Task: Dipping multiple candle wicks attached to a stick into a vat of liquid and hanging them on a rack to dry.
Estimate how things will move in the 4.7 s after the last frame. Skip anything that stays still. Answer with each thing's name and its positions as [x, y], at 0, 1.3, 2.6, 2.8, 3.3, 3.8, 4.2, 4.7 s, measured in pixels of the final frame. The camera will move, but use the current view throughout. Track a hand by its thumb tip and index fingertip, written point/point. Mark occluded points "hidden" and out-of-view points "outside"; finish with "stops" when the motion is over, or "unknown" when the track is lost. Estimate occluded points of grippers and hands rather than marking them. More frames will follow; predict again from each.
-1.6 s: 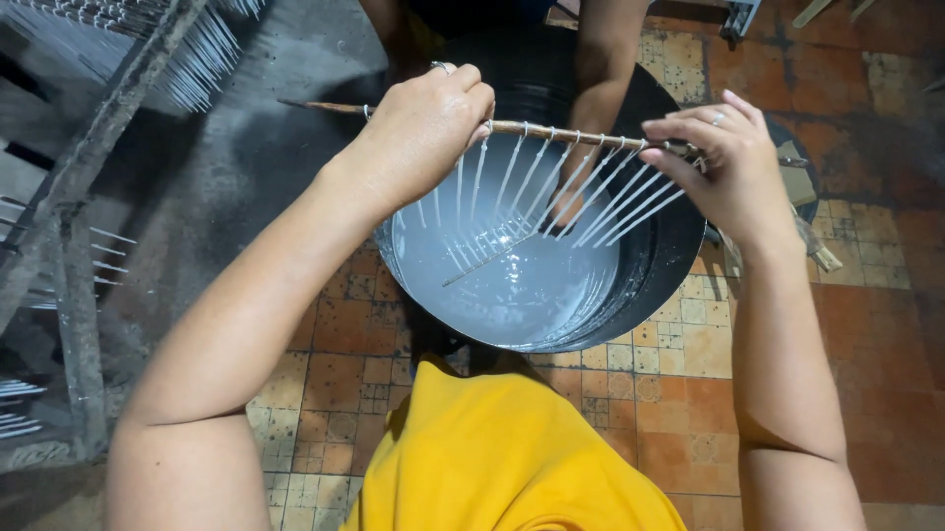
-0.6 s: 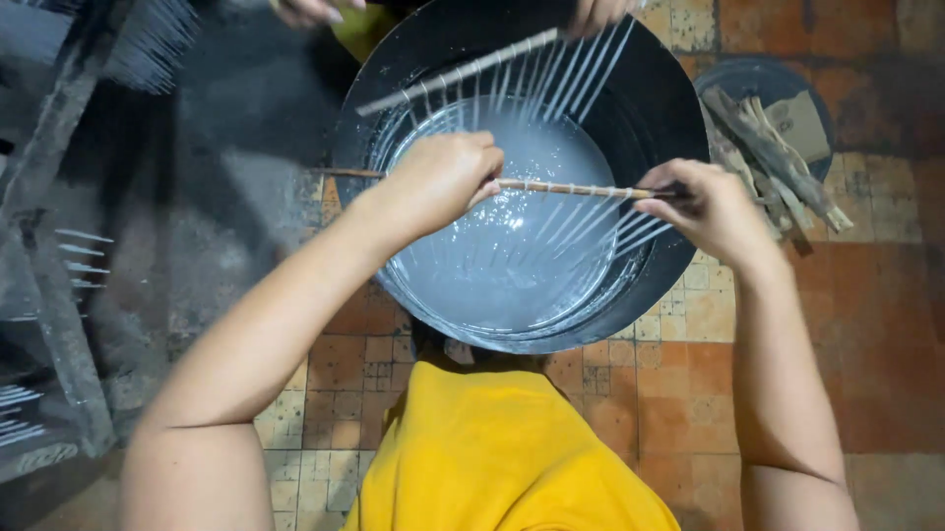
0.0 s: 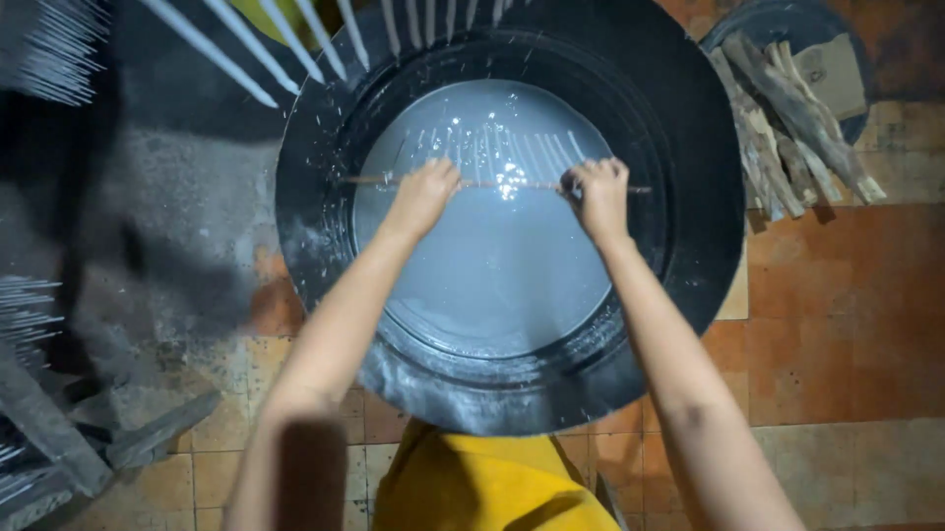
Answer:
brown wooden stick with candle wicks: [495, 184] [489, 212] [530, 326] [542, 359] [540, 364] [587, 385] [557, 282] [510, 164]
left hand: [459, 186]/[451, 186] [454, 212]/[449, 209] [451, 338]/[405, 321] [454, 392]/[399, 364] [346, 412]/[325, 355] [392, 441]/[397, 374] [480, 287]/[470, 275] [467, 166]/[460, 162]
right hand: [565, 196]/[569, 187] [536, 216]/[544, 213] [757, 357]/[787, 342] [773, 384]/[788, 357] [764, 367]/[786, 347] [780, 379]/[800, 349] [679, 306]/[679, 287] [573, 172]/[583, 163]

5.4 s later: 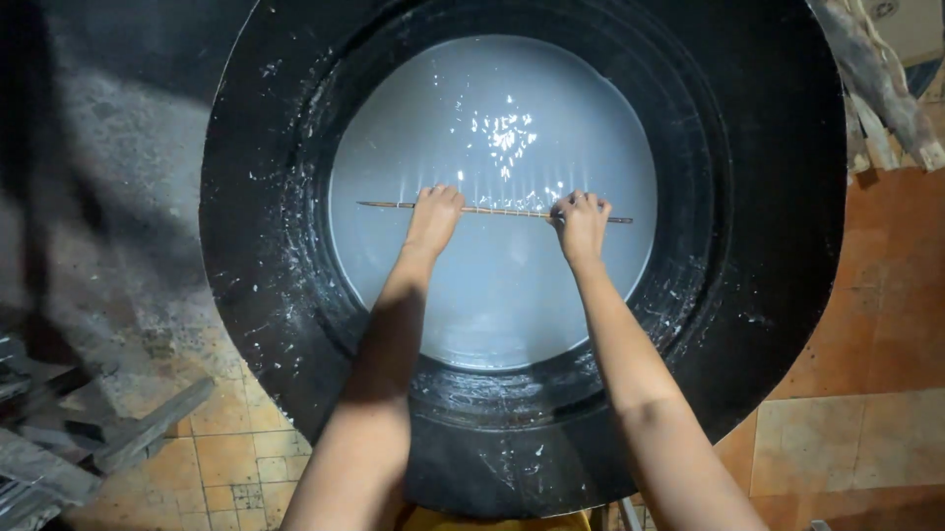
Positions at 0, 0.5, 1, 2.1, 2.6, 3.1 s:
brown wooden stick with candle wicks: [496, 211] [518, 194] [647, 496] [568, 321] [497, 227] [497, 222]
left hand: [459, 213]/[455, 209] [461, 190]/[451, 185] [439, 471]/[407, 479] [484, 303]/[469, 288] [470, 223]/[463, 219] [470, 222]/[464, 219]
right hand: [553, 222]/[558, 216] [605, 198]/[615, 195] outside [770, 367]/[799, 369] [564, 236]/[573, 228] [564, 231]/[571, 227]

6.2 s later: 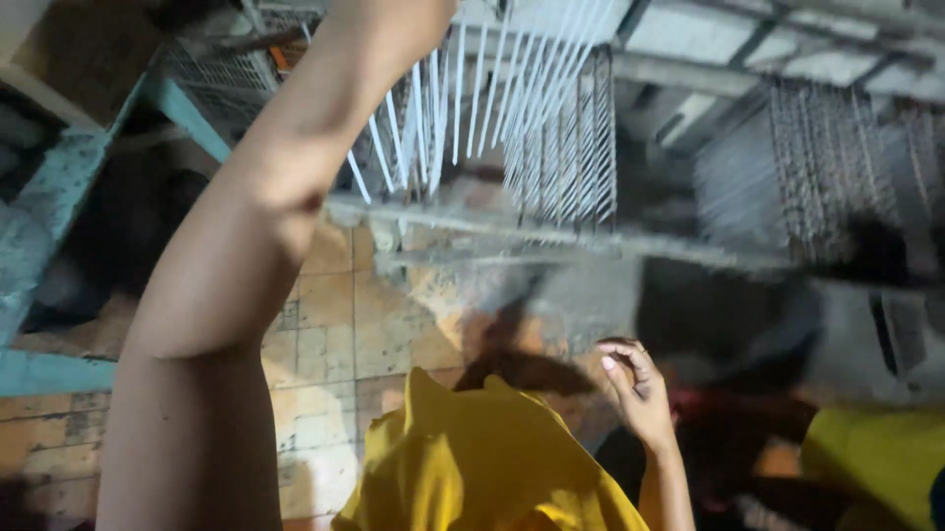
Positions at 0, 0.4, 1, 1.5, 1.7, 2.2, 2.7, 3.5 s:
brown wooden stick with candle wicks: hidden hidden [494, 44] [472, 111] [464, 118] [459, 130] [450, 138] [449, 142]
right hand: [605, 360]/[598, 350] [643, 262]/[633, 259] [609, 230]/[605, 224] [546, 234]/[539, 227] [536, 231]/[530, 227] [521, 232]/[516, 223] [514, 236]/[509, 232] [522, 222]/[531, 190]

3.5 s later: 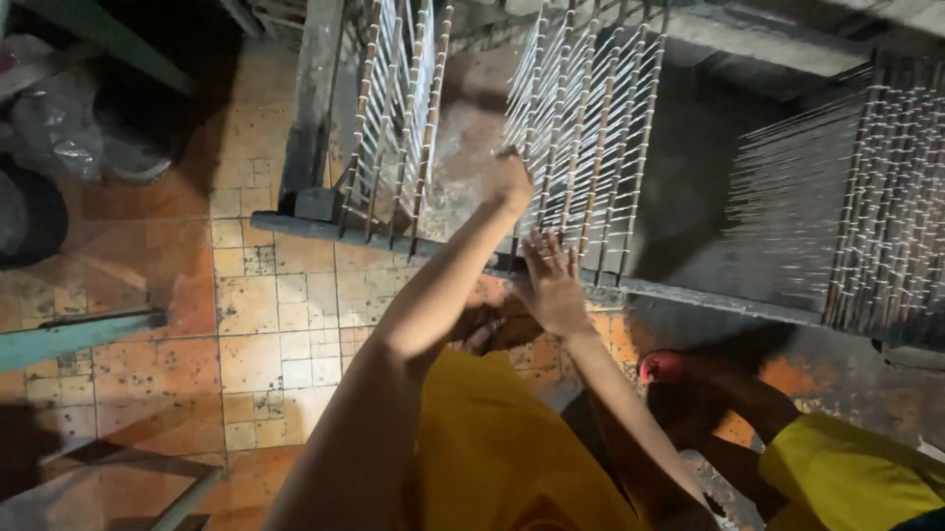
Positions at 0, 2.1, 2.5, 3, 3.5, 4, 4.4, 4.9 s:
grey wooden stick with candle wicks: [527, 136] outside outside outside outside outside outside outside
left hand: [528, 173]/[513, 166] outside outside outside outside outside outside outside

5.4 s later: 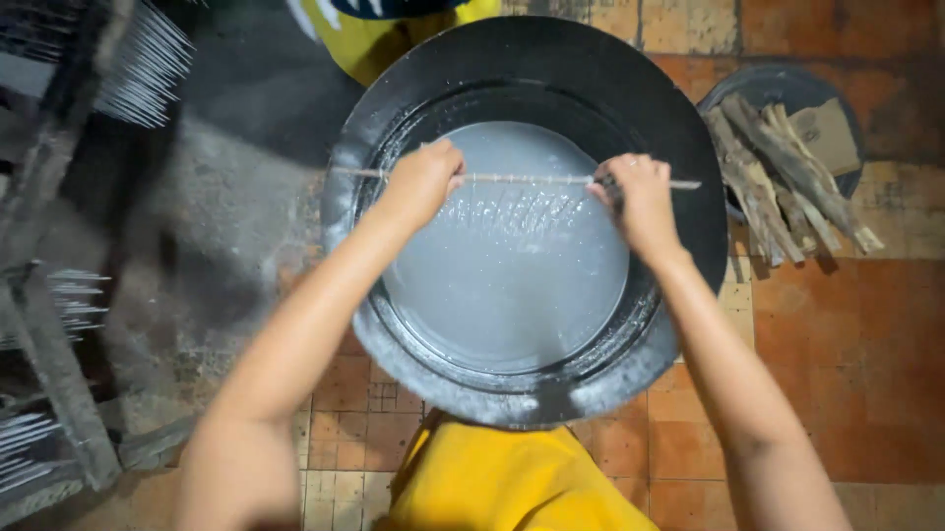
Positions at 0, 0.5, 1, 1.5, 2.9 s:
grey wooden stick with candle wicks: [515, 178] [544, 201] [547, 251] [550, 258] [524, 228]
left hand: [461, 183]/[454, 178] [450, 216]/[436, 191] [387, 252]/[373, 231] [365, 272]/[361, 232] [476, 233]/[471, 228]
right hand: [589, 190]/[599, 182] [700, 221]/[712, 211] [714, 264]/[727, 249] [706, 272]/[717, 258] [595, 241]/[605, 232]

